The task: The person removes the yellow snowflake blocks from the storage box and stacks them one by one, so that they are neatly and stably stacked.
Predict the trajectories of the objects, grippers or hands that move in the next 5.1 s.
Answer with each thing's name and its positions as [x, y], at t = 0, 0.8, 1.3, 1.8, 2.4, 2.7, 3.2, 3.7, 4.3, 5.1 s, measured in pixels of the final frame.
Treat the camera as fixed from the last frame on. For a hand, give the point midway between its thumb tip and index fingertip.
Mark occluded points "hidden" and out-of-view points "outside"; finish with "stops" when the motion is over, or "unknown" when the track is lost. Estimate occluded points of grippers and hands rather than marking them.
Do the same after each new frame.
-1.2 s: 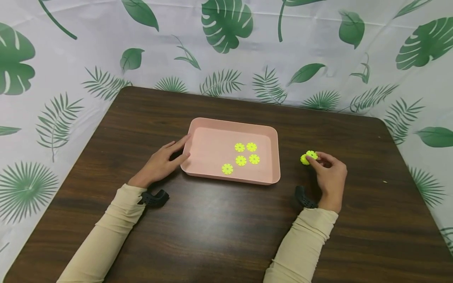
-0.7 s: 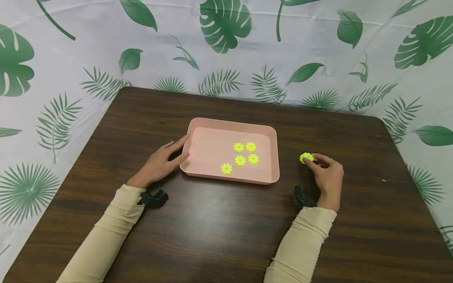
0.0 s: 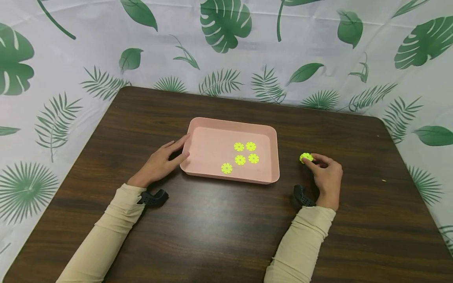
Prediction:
right hand: [309, 157] [309, 157] [309, 157] [313, 149] [286, 131] [256, 133] [235, 142] [239, 147] stops

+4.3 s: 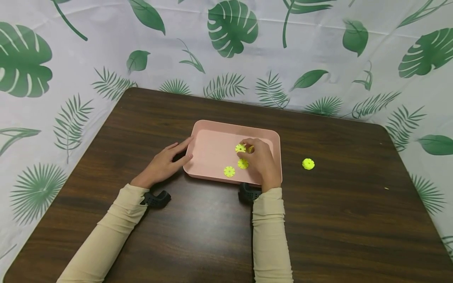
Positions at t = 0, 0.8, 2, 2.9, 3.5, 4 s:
yellow snowflake block: [240, 148] [239, 150] [273, 140] [313, 161] [309, 162] [309, 162]
right hand: [241, 150] [241, 151] [274, 142] [314, 161] stops

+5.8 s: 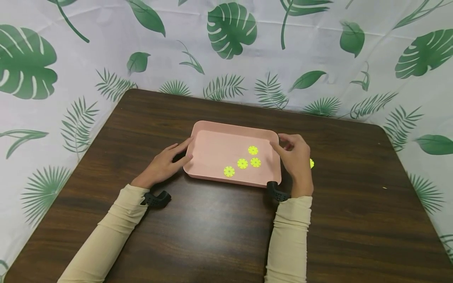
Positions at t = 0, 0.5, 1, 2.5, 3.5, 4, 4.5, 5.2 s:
yellow snowflake block: [253, 151] [253, 151] [252, 150] [247, 145] [310, 153] [314, 160] [311, 161] [309, 161]
right hand: [277, 140] [253, 148] [253, 154] [248, 147] [310, 153] [316, 159] [313, 160] [312, 160]

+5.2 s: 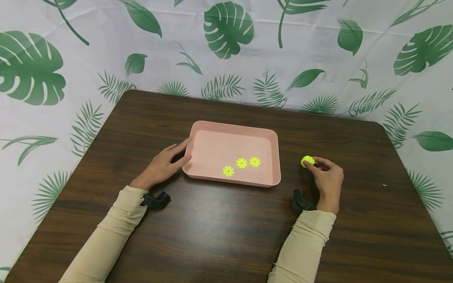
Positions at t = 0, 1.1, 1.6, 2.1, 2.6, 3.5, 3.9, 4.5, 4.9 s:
yellow snowflake block: [228, 171] [228, 171] [228, 171] [228, 171] [226, 168] [223, 164] [222, 159] [222, 157] [233, 147]
right hand: [311, 159] [310, 152] [280, 142] [244, 155] [230, 169] [223, 166] [222, 160] [222, 159] [234, 150]

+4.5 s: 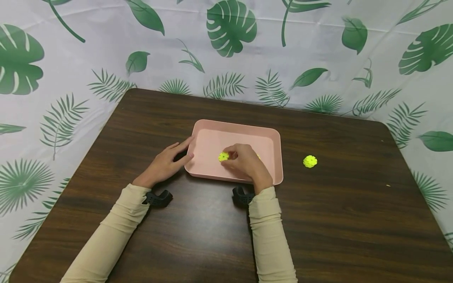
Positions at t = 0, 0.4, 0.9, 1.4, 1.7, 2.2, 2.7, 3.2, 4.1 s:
yellow snowflake block: [224, 156] [235, 147] [274, 137] [316, 154] [315, 158] [312, 158] stops
right hand: [224, 158] [237, 149] [274, 140] [316, 152] [317, 155] [314, 157] [313, 158] [317, 154] [255, 149]

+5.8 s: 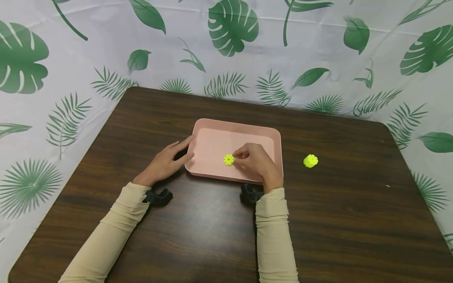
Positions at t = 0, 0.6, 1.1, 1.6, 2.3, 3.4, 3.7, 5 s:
yellow snowflake block: [229, 160] [225, 161] [225, 158] [238, 146] [318, 151] [313, 158] stops
right hand: [235, 159] [225, 162] [225, 160] [238, 148] [318, 148] [316, 156] [316, 156] [278, 140]

